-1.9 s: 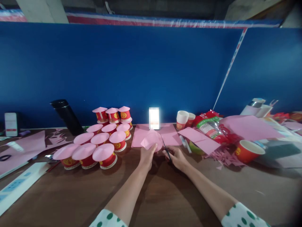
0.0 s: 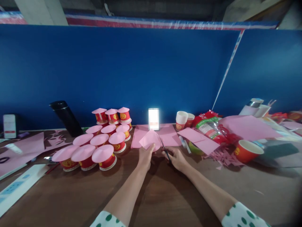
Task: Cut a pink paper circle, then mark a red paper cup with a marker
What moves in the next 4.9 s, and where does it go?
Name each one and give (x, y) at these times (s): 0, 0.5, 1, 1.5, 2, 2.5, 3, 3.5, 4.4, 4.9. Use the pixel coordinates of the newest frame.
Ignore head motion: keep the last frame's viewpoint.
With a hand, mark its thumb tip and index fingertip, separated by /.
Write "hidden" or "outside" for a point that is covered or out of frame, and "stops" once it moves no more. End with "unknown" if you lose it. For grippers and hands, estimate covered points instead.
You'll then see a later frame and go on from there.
right hand: (163, 154)/(162, 154) (162, 153)/(161, 153) (165, 149)/(164, 146) (166, 151)/(172, 154) (164, 150)/(169, 153) (164, 150)/(168, 154) (165, 146)/(169, 151) stops

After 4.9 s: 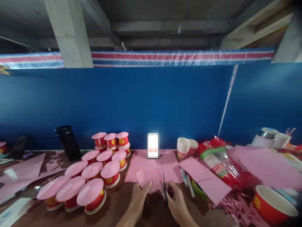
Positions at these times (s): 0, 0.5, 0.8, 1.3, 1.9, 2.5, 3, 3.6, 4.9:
right hand: (162, 187)/(167, 194) (166, 188)/(170, 191) (166, 186)/(169, 188) (167, 186)/(170, 191) (168, 188)/(170, 192) (162, 188)/(163, 181) (159, 194)/(159, 185) stops

